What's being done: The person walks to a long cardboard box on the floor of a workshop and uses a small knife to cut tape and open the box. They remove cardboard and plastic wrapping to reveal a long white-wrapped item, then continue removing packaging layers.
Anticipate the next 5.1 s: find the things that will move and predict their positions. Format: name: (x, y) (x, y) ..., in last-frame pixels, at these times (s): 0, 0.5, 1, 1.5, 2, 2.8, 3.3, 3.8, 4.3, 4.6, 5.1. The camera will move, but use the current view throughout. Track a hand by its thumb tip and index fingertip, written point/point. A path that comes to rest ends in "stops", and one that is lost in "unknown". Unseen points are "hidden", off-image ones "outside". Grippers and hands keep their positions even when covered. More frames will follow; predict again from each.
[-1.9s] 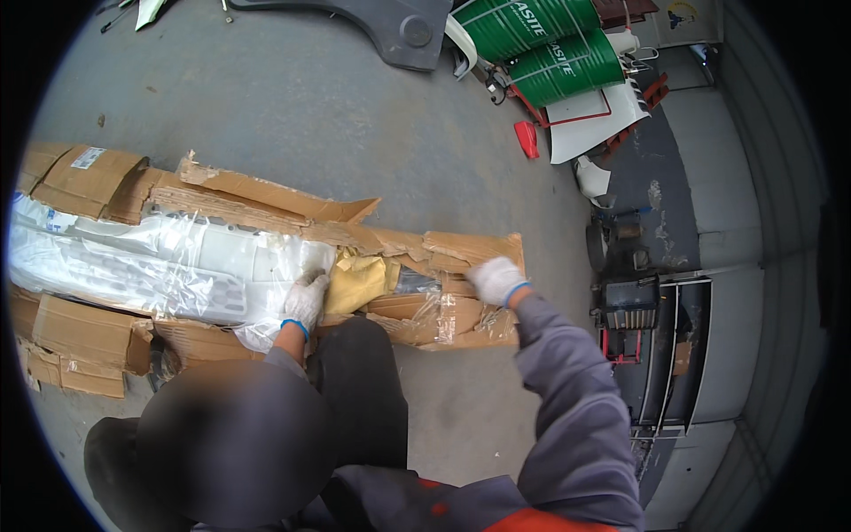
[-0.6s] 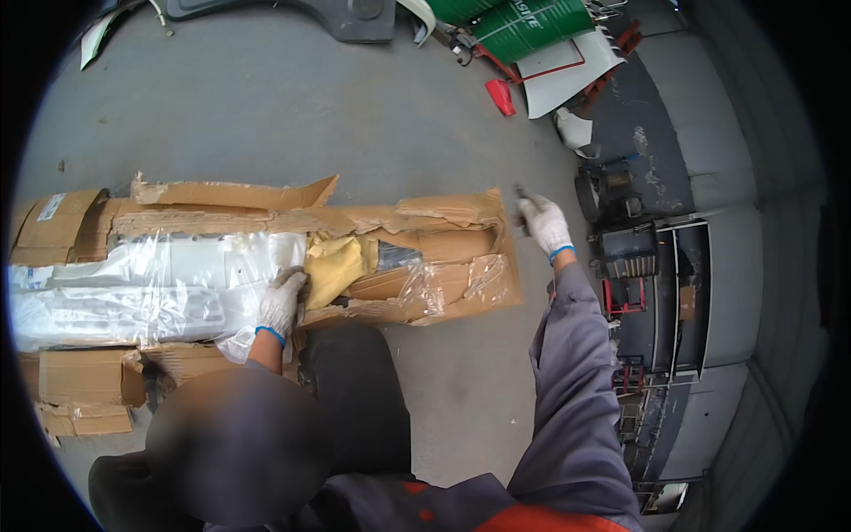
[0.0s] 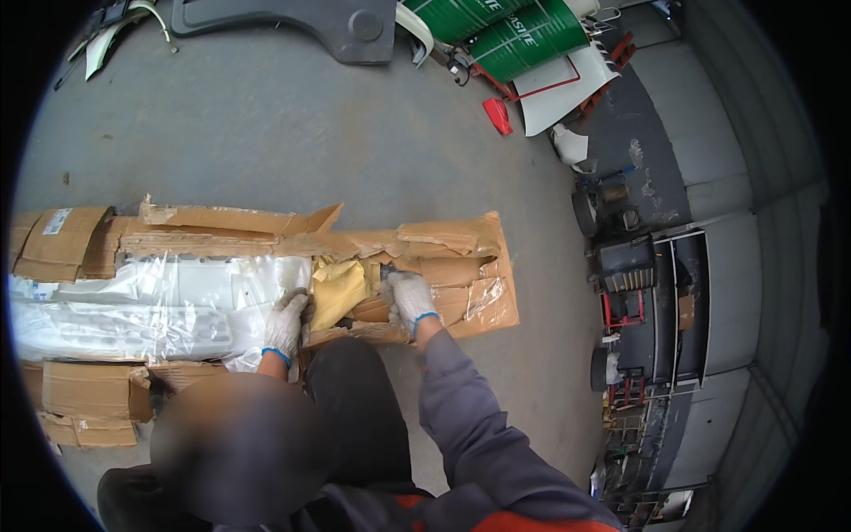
small black utility knife: (387, 271) (474, 181) (435, 284) (443, 351) (405, 309) (397, 339) (459, 256) (505, 284) (539, 305) (474, 286) (461, 283)
torn cardboard end piece: (461, 275) (448, 246) (459, 269) (469, 300) (468, 294) (468, 294) (468, 294) (475, 288) (487, 218) (433, 193) (433, 193)
left hand: (299, 296)/(304, 291) (309, 298)/(312, 292) (307, 295)/(311, 291) (304, 296)/(310, 291) (310, 299)/(312, 291) (339, 342)/(341, 343) (329, 363)/(323, 359) (330, 359)/(325, 352) (333, 354)/(329, 351) (322, 344)/(320, 343) (324, 338)/(322, 341)
right hand: (395, 270)/(388, 288) (472, 192)/(464, 198) (437, 291)/(446, 291) (446, 358)/(453, 359) (407, 321)/(408, 320) (398, 347)/(403, 344) (451, 273)/(455, 273) (428, 340)/(432, 339) (537, 312)/(541, 312) (477, 289)/(481, 290) (444, 276)/(448, 276)

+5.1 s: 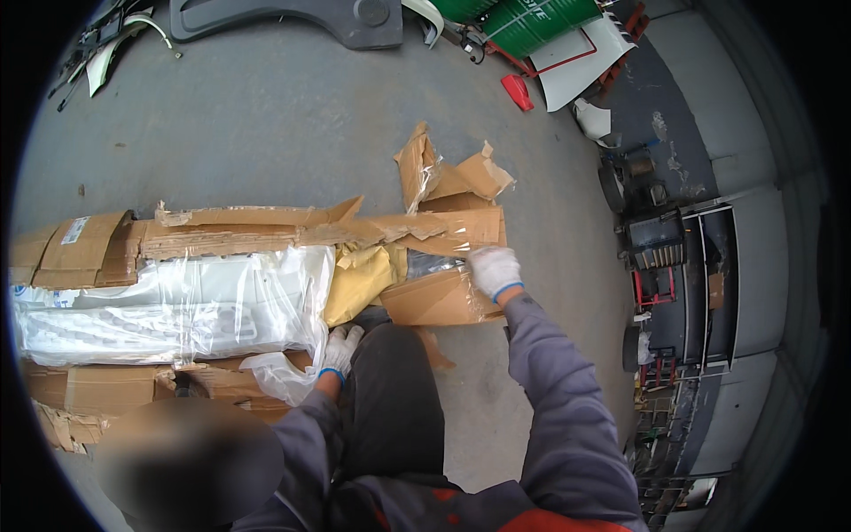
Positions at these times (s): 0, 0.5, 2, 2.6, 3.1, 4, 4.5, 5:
small black utility knife: (494, 269) (482, 266) (441, 285) (500, 340) (488, 309) (370, 204) (376, 227) hidden
long brown cardboard box: (253, 306) (253, 306) (253, 306) (281, 304) (264, 302) (219, 307) (216, 303) (192, 300)
white grille panel in clear plastic wrap: (179, 310) (179, 310) (179, 310) (179, 310) (179, 310) (179, 310) (179, 310) (136, 310)
left hand: (357, 328)/(355, 332) (358, 330)/(351, 336) (369, 348)/(357, 335) (369, 352)/(355, 338) (369, 366)/(355, 342) (284, 381)/(260, 356) (208, 320)/(181, 296) (198, 308)/(189, 295)
right hand: (477, 263)/(481, 263) (511, 264)/(511, 262) (443, 292)/(447, 292) (493, 342)/(491, 342) (485, 311)/(484, 315) (371, 209)/(374, 208) (374, 231)/(375, 229) (275, 256)/(281, 256)

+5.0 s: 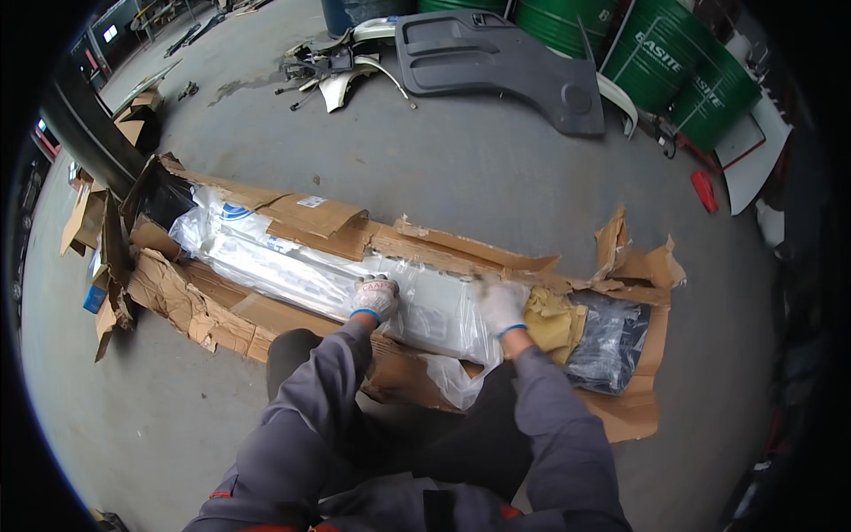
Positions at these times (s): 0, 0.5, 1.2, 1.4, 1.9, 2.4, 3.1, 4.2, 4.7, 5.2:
small black utility knife: hidden hidden (500, 308) (438, 287) (435, 283) (509, 300) (537, 299) (334, 265) (364, 212) hidden
long brown cardboard box: (388, 301) (388, 301) (388, 301) (388, 301) (388, 301) (388, 301) (388, 301) (388, 301) (333, 274) (324, 292)
white grille panel in clear plastic wrap: (339, 282) (322, 283) (339, 285) (339, 286) (339, 280) (348, 285) (344, 283) (333, 276) (325, 273) (325, 273)
left hand: (394, 302)/(389, 291) (371, 281)/(367, 274) (415, 292)/(407, 288) (411, 300)/(405, 296) (422, 335)/(417, 330) (401, 350)/(394, 339) (421, 355)/(412, 351) (451, 338)/(451, 322) (427, 357)/(432, 353) (390, 375)/(392, 370)
right hand: (476, 284)/(480, 286) (434, 299)/(438, 301) (500, 312)/(504, 310) (441, 289)/(438, 295) (444, 288)/(450, 287) (506, 305)/(510, 302) (535, 305)/(541, 306) (337, 264)/(346, 257) (367, 210)/(369, 202) (368, 200)/(371, 195)

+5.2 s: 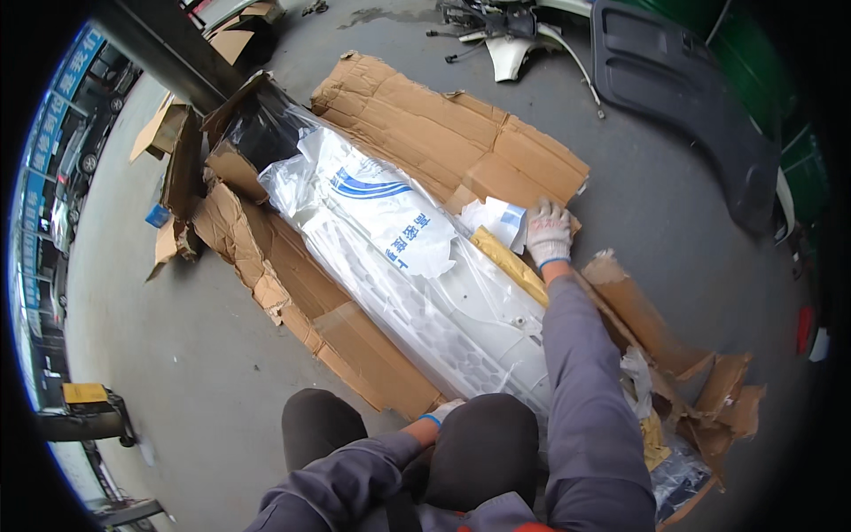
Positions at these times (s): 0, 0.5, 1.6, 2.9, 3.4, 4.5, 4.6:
small black utility knife: hidden hidden (341, 182) (343, 178) (410, 228) (302, 192) (319, 204)
long brown cardboard box: (432, 286) (425, 279) (394, 239) stops
white grille panel in clear plastic wrap: (452, 303) (452, 303) (418, 263) (415, 259) (424, 265) (467, 296) (467, 296)
left hand: (474, 430)/(476, 421) (468, 428)/(466, 422) (299, 158)/(304, 164) (289, 157)/(292, 163) (279, 167)/(281, 174) (312, 237)/(308, 238) (288, 251)/(286, 245)
right hand: (533, 218)/(537, 211) (548, 215)/(550, 210) (345, 193)/(357, 196) (340, 195)/(352, 191) (407, 234)/(418, 230) (303, 199)/(303, 205) (320, 214)/(327, 210)

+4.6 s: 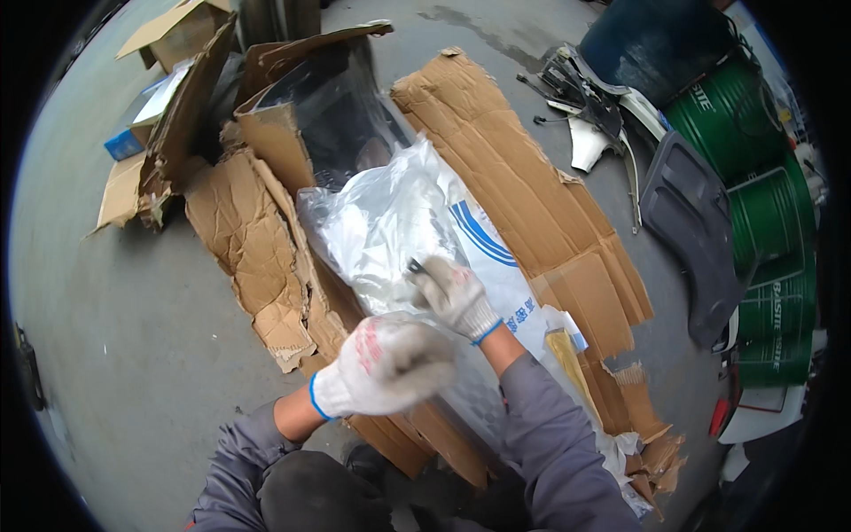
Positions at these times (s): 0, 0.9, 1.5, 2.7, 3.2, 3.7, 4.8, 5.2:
small black utility knife: (416, 267) (498, 330) (544, 322) (630, 307) hidden hidden (558, 481) (584, 480)
white grille panel in clear plastic wrap: (465, 346) (465, 346) (445, 339) (522, 274) (545, 299) (573, 286) (515, 372) (528, 364)
white plastic sheet with blue print: (488, 253) (488, 253) (500, 214) (389, 248) (407, 225) (433, 257) (492, 190) (492, 190)
left hand: (448, 368)/(441, 356) (459, 321)/(460, 306) (488, 293)/(480, 281) (446, 200)/(424, 190) (472, 205)/(463, 202) (508, 161)/(492, 162) (518, 270)/(542, 231) (535, 407)/(566, 401)
right hand: (422, 284)/(421, 276) (502, 340)/(495, 338) (543, 330)/(541, 328) (624, 315)/(630, 319) (402, 287)/(410, 285) (430, 327)/(442, 323) (551, 487)/(546, 483) (575, 486)/(573, 481)

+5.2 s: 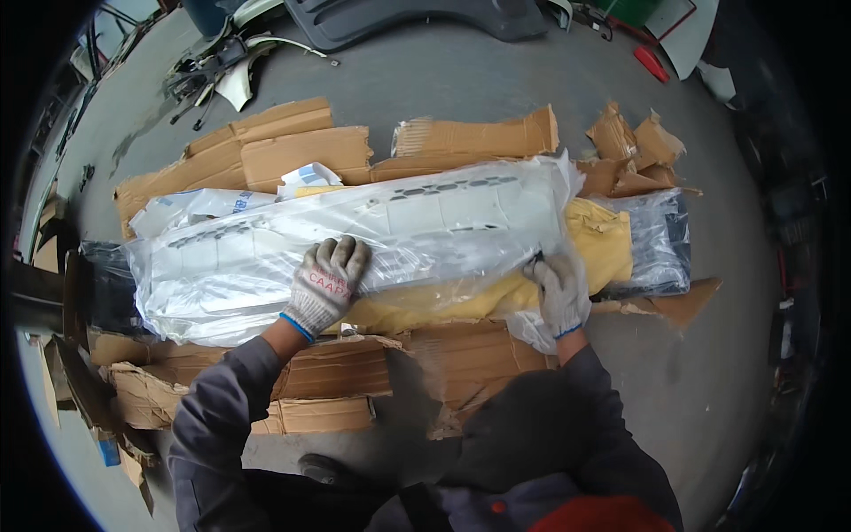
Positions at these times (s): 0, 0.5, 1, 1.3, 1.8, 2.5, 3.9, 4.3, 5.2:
small black utility knife: (539, 259) (538, 273) (537, 286) hidden hidden hidden (275, 215) (207, 239) (95, 239)
white grille panel in clear plastic wrap: (366, 243) (345, 250) (317, 235) (320, 244) (323, 235) (295, 220) (258, 208) (280, 205) (233, 256)
left hand: (354, 279)/(366, 242) (356, 254)/(358, 234) (266, 213)/(248, 188) (242, 229)/(221, 214) (254, 212)/(246, 180) (334, 179)/(305, 146) (287, 243)/(294, 245) (214, 249)/(218, 252) (98, 246)/(101, 246)
right hand: (536, 276)/(531, 272) (457, 312)/(458, 307) (546, 298)/(547, 288) (542, 292)/(548, 291) (559, 250)/(559, 261) (697, 108)/(684, 86) (271, 229)/(289, 227) (330, 158)/(349, 131) (304, 227)/(320, 192)

